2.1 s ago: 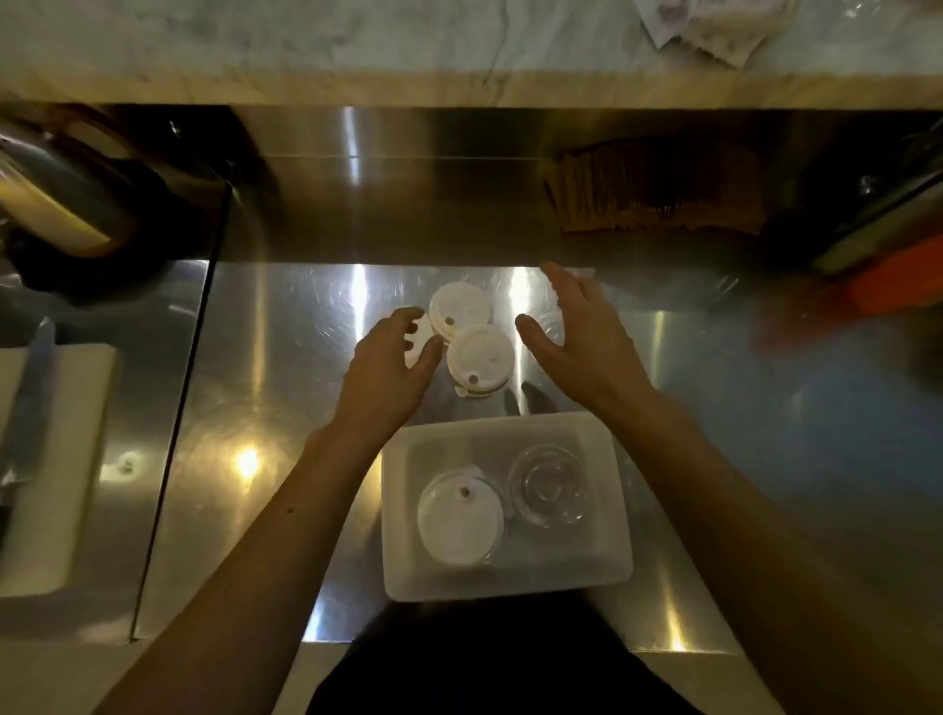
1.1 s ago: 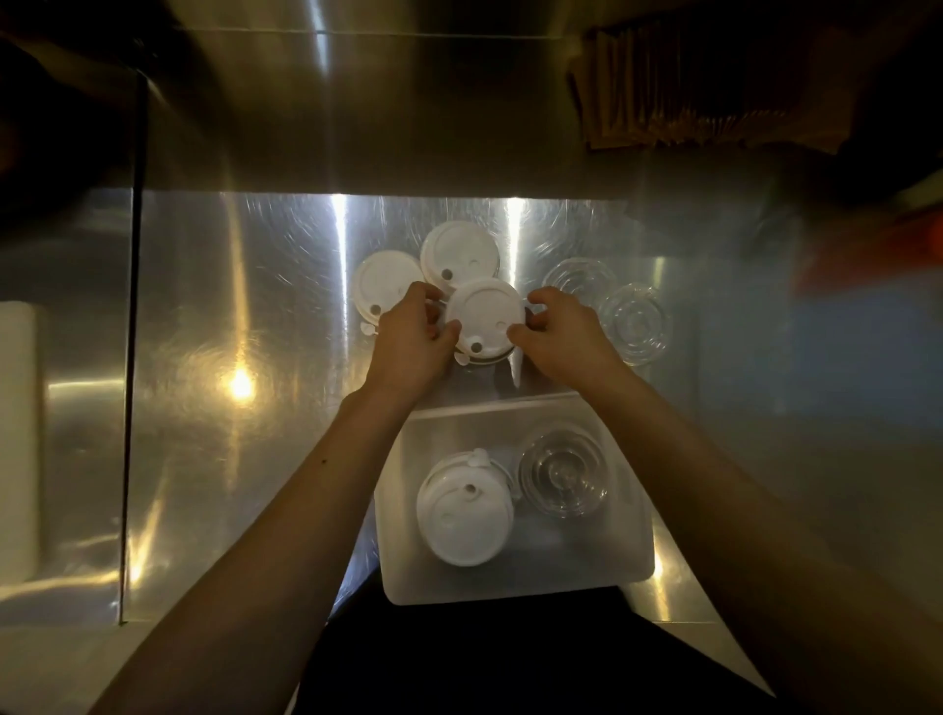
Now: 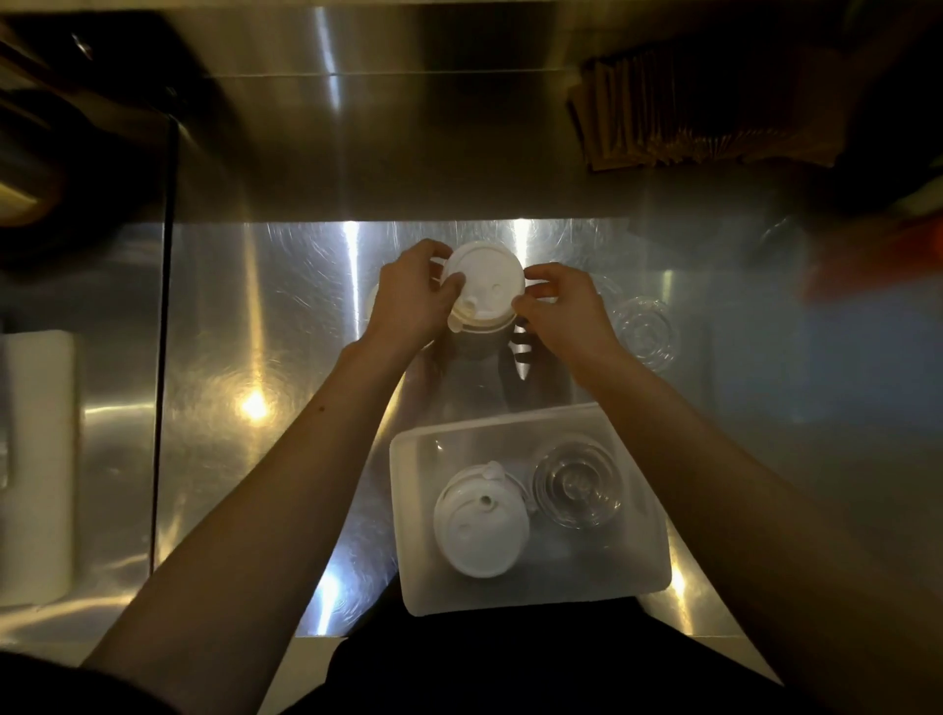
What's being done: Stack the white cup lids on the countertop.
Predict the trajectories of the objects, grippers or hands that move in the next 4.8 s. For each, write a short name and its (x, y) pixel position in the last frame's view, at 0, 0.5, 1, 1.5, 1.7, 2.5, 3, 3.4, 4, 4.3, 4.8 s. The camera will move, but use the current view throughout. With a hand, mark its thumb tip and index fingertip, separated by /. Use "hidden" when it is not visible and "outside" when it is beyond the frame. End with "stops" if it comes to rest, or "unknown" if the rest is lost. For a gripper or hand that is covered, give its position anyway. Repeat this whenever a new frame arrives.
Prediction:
white cup lids: (415, 322) (415, 322) (415, 322) (415, 322) (415, 322) (415, 322) (415, 322) (370, 322) (369, 320) (411, 289) (471, 270)
left hand: (465, 272)/(450, 251) (461, 265)/(448, 249) (469, 268)/(456, 257) (475, 276)/(462, 255) (475, 277)/(464, 250) (370, 277)/(357, 255) (352, 303)/(348, 280) (372, 310)/(364, 280) (373, 307)/(356, 279) (407, 276)/(390, 250) (459, 268)/(443, 243)
right hand: (513, 293)/(525, 268) (494, 291)/(513, 273) (508, 290)/(517, 274) (515, 292)/(513, 283) (515, 293)/(514, 285) (440, 301)/(456, 252) (415, 331)/(431, 290) (416, 338)/(428, 302) (416, 320)/(428, 285) (444, 289)/(462, 260) (500, 277)/(517, 250)

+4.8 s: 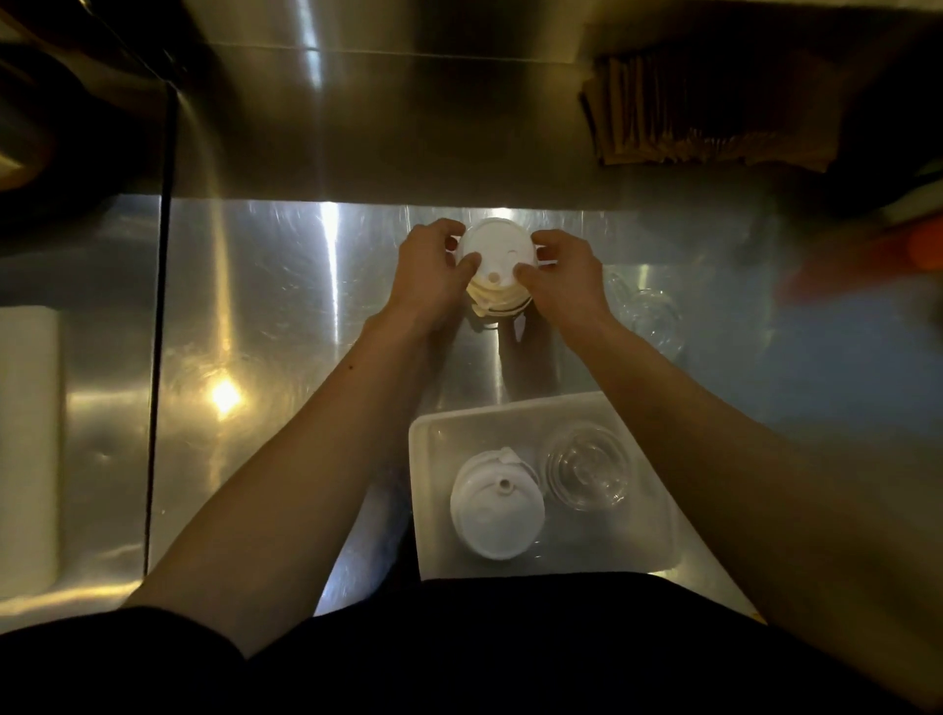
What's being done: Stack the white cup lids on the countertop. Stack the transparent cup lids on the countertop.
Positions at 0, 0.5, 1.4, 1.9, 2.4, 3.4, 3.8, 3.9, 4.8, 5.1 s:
white cup lids: (497, 257) (503, 268) (502, 272) (502, 279) (509, 286) stops
transparent cup lid: (648, 324) (648, 324) (648, 324) (648, 324) (648, 324) (648, 324) (649, 329) (650, 329) (613, 303) (608, 304)
left hand: (479, 255)/(462, 230) (486, 266)/(472, 245) (483, 265)/(474, 243) (476, 270)/(465, 260) (520, 270)/(510, 246) (636, 333)/(636, 296) (642, 335)/(641, 297) (643, 333)/(640, 296) (599, 315)/(590, 278) (593, 319)/(581, 285)
right hand: (520, 266)/(535, 240) (523, 280)/(532, 257) (513, 289)/(533, 265) (514, 294)/(534, 269) (584, 288)/(601, 255) (686, 349)/(706, 321) (681, 352)/(699, 321) (682, 351)/(699, 319) (645, 317)/(658, 286) (642, 317)/(646, 292)

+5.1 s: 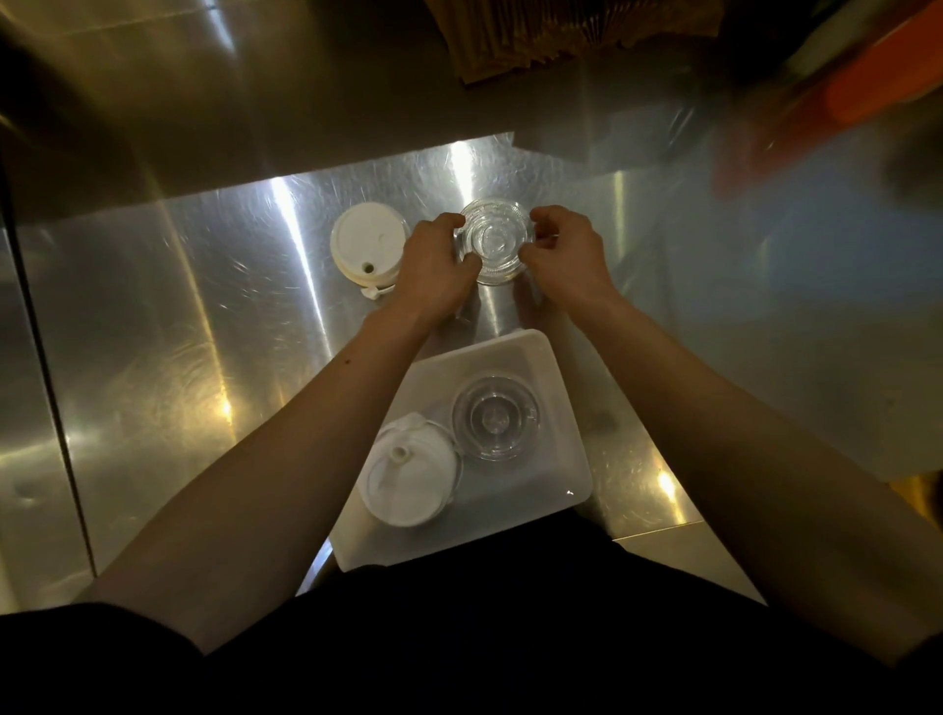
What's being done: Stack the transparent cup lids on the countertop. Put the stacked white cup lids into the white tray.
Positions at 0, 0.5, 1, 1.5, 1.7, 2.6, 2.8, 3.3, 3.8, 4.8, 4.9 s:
white cup lids: (370, 243) (370, 243) (370, 243) (370, 243) (370, 243) (370, 246) (364, 246) (362, 260) (355, 295) (374, 459) (388, 463)
left hand: (474, 261)/(462, 226) (477, 268)/(465, 229) (472, 265)/(460, 226) (408, 269)/(392, 232) (371, 270)/(350, 236) (341, 262)/(321, 238) (339, 255)/(322, 233) (324, 262)/(318, 253) (308, 308)/(306, 292) (329, 488)/(324, 449) (349, 499)/(340, 455)
right hand: (526, 247)/(532, 218) (526, 257)/(525, 241) (515, 257)/(536, 213) (481, 263)/(499, 211) (449, 261)/(467, 206) (391, 263)/(409, 218) (387, 259)/(405, 223) (389, 266)/(401, 232) (390, 294)/(400, 257) (406, 459)/(415, 419) (419, 463)/(429, 426)

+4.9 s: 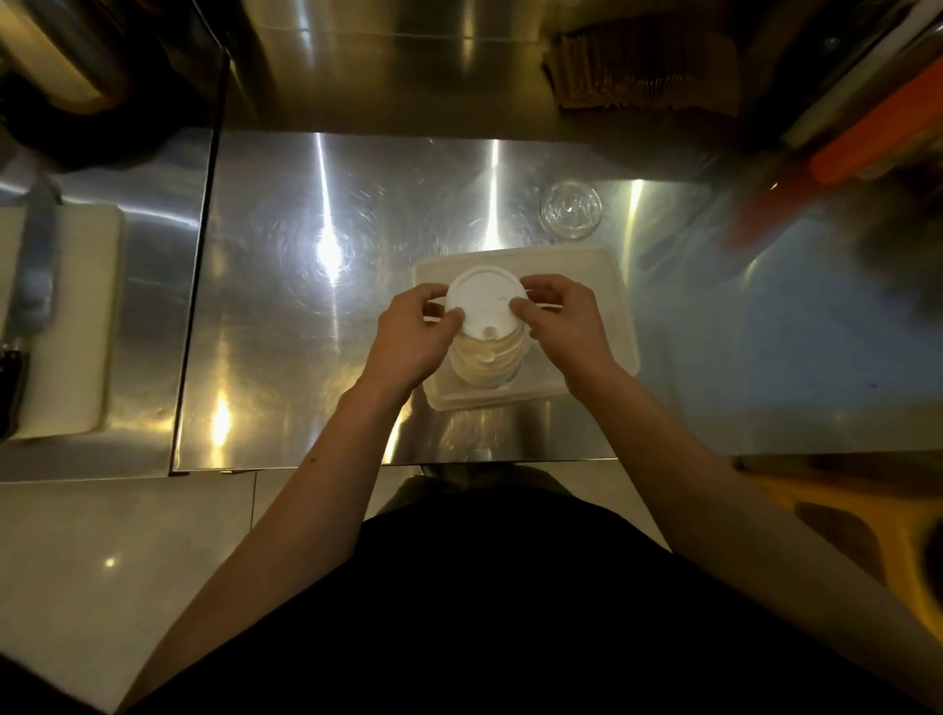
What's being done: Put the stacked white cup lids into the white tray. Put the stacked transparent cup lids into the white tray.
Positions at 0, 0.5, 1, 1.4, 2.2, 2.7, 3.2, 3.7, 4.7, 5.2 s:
white cup lids: (486, 305) (491, 321) (489, 334) (487, 334) (489, 347) stops
transparent cup lid: (570, 209) (570, 209) (570, 209) (570, 209) (570, 209) (570, 209) (570, 209) (573, 204) (578, 184) (579, 249)
left hand: (460, 310)/(452, 289) (467, 317)/(457, 298) (471, 337)/(457, 313) (470, 339)/(452, 310) (477, 258)/(467, 237) (514, 192)/(502, 176) (554, 180)/(537, 171) (562, 196)/(545, 180) (552, 182)/(546, 168) (544, 247)/(542, 226)
right hand: (515, 300)/(522, 284) (518, 315)/(523, 304) (514, 332)/(518, 314) (512, 334)/(519, 313) (537, 282)/(547, 260) (587, 208)/(598, 189) (604, 185)/(617, 172) (596, 202)/(607, 191) (610, 197)/(611, 186) (614, 270)/(615, 251)

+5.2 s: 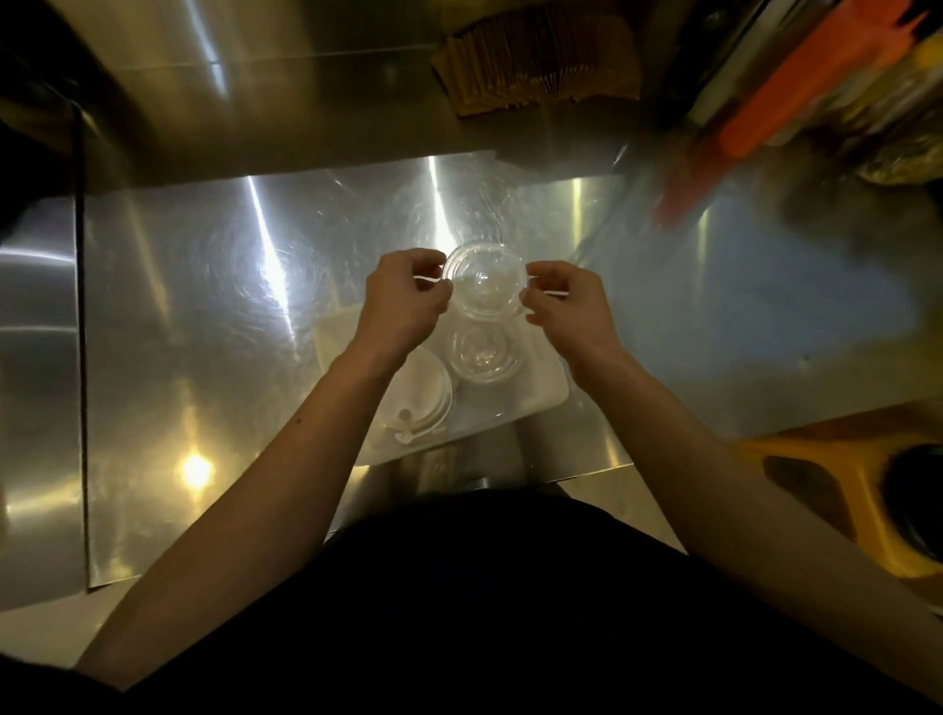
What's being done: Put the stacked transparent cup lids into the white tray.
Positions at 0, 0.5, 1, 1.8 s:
transparent cup lid: (485, 280) (489, 328) (488, 342) (490, 350)
left hand: (446, 285)/(443, 260) (447, 320)/(456, 287) (451, 330)/(463, 317) (473, 319)/(471, 286)
right hand: (524, 297)/(524, 275) (515, 358)/(528, 329) (506, 370)/(521, 340) (517, 340)/(530, 313)

